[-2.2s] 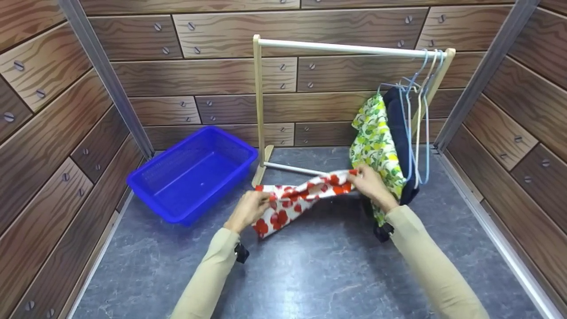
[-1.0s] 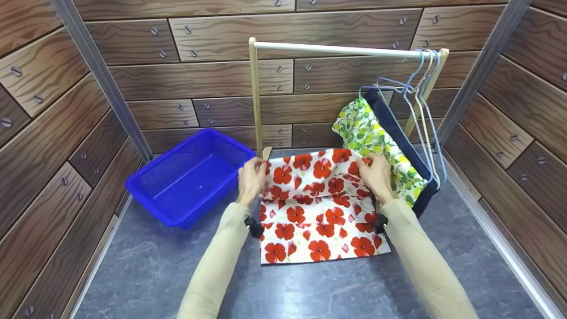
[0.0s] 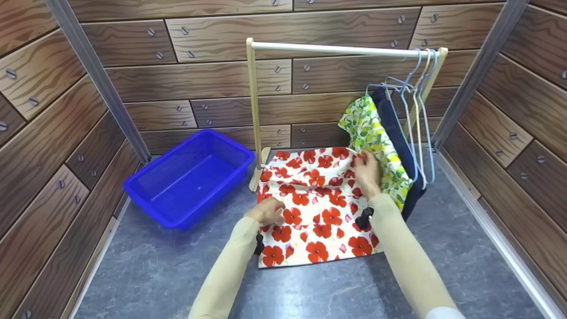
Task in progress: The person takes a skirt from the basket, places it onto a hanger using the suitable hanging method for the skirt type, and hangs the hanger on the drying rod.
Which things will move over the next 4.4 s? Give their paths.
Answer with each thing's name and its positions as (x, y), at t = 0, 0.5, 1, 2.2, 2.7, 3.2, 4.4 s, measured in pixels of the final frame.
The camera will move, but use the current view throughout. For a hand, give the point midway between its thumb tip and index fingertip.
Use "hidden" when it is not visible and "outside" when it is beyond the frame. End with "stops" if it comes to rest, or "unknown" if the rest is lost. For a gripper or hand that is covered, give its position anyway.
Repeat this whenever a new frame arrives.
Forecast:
left hand: (293, 215) (294, 219) (289, 213) (305, 234) stops
right hand: (364, 159) (330, 200) (324, 212) (326, 217) (336, 205) (353, 177) (417, 134)

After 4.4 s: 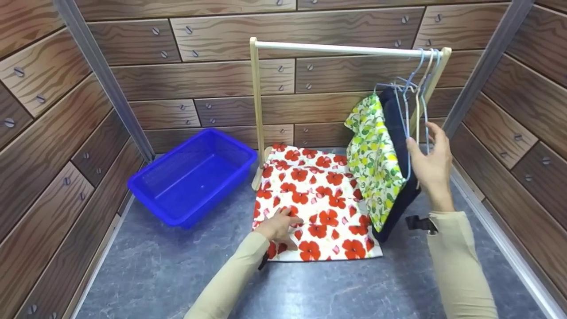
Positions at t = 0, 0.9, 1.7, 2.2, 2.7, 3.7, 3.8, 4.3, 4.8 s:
light blue wire hanger: (425, 113) (440, 108) (439, 126) (447, 145) (460, 154) (406, 139) (399, 139) (394, 139) (392, 137)
right hand: (421, 135) (440, 127) (435, 141) (449, 158) (461, 170) (424, 152) (416, 150) (405, 143) (396, 146)

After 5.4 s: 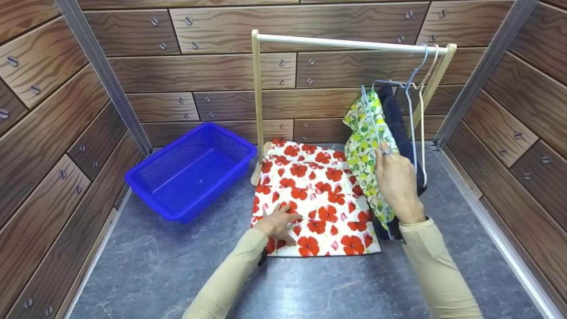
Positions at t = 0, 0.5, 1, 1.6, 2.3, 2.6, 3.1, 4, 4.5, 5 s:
white skirt with red flowers: (311, 198) (311, 198) (311, 198) (311, 198) (311, 190) (308, 183) (306, 182) (296, 175) (303, 181) (305, 190)
light blue wire hanger: (379, 146) (379, 155) (378, 160) (378, 166) (376, 173) (375, 173) (376, 174) (367, 176) (365, 182) (362, 185)
left hand: (307, 233) (307, 233) (310, 231) (335, 253) (337, 225) (325, 204) (324, 199) (304, 183) (323, 197) (345, 220)
right hand: (382, 155) (384, 158) (384, 162) (383, 162) (384, 169) (383, 166) (382, 167) (380, 167) (372, 170) (370, 171)

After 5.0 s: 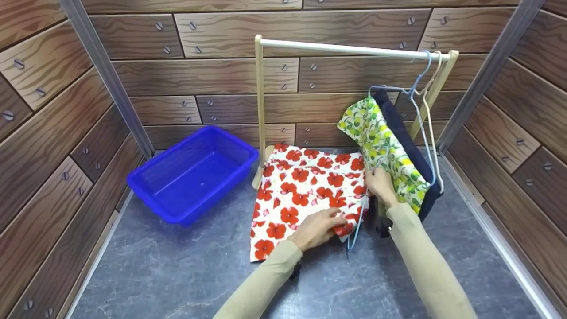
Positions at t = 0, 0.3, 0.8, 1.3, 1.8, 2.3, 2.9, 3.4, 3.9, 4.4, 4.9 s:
white skirt with red flowers: (307, 195) (306, 197) (306, 198) (309, 201) (310, 201) (310, 201) (312, 206) (311, 206) (306, 209) stops
light blue wire hanger: (364, 191) (363, 191) (360, 192) (349, 194) (337, 199) (330, 200) (313, 196) (307, 194) stops
left hand: (347, 226) (353, 234) (352, 239) (353, 236) (345, 199) (339, 192) (318, 181) (318, 184) stops
right hand: (372, 177) (372, 178) (369, 180) (353, 180) (350, 204) (351, 209) (353, 216) (351, 205) (353, 193) (359, 179) (353, 180)

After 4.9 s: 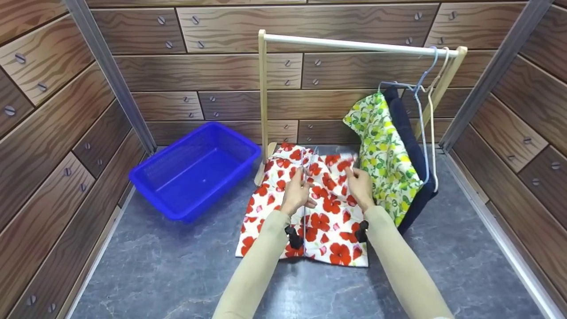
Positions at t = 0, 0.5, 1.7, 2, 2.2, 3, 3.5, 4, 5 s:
white skirt with red flowers: (309, 206) (309, 206) (315, 202) (314, 200) (313, 198) (306, 194) (304, 192) (319, 178) (336, 161)
light blue wire hanger: (306, 192) (304, 192) (312, 179) (311, 177) (313, 175) (318, 165) (327, 161) (338, 148) (364, 131)
left hand: (318, 184) (318, 183) (328, 164) (325, 162) (324, 159) (328, 152) (336, 148) (337, 168) (346, 219)
right hand: (356, 177) (356, 176) (328, 192) (325, 198) (323, 204) (323, 218) (333, 210) (341, 201) (358, 185)

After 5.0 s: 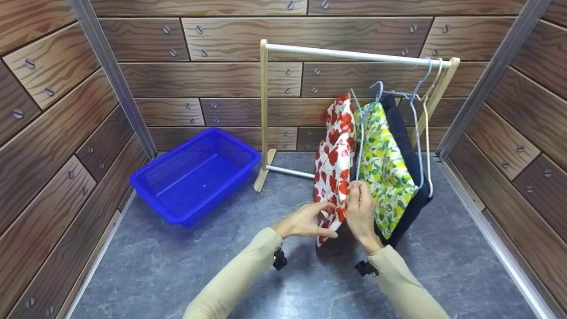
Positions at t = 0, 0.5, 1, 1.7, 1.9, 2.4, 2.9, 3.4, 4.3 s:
white skirt with red flowers: (335, 167) (345, 158) (351, 155) (359, 147) (361, 147) (361, 153) (361, 154) (366, 156) (365, 162)
light blue wire hanger: (361, 137) (374, 132) (381, 126) (393, 108) (397, 106) (397, 109) (395, 108) (406, 110) (403, 109)
left hand: (344, 224) (341, 224) (342, 225) (356, 218) stops
right hand: (356, 190) (365, 186) (372, 182) (387, 163) (391, 158) (392, 156) (399, 143) (407, 139) unknown

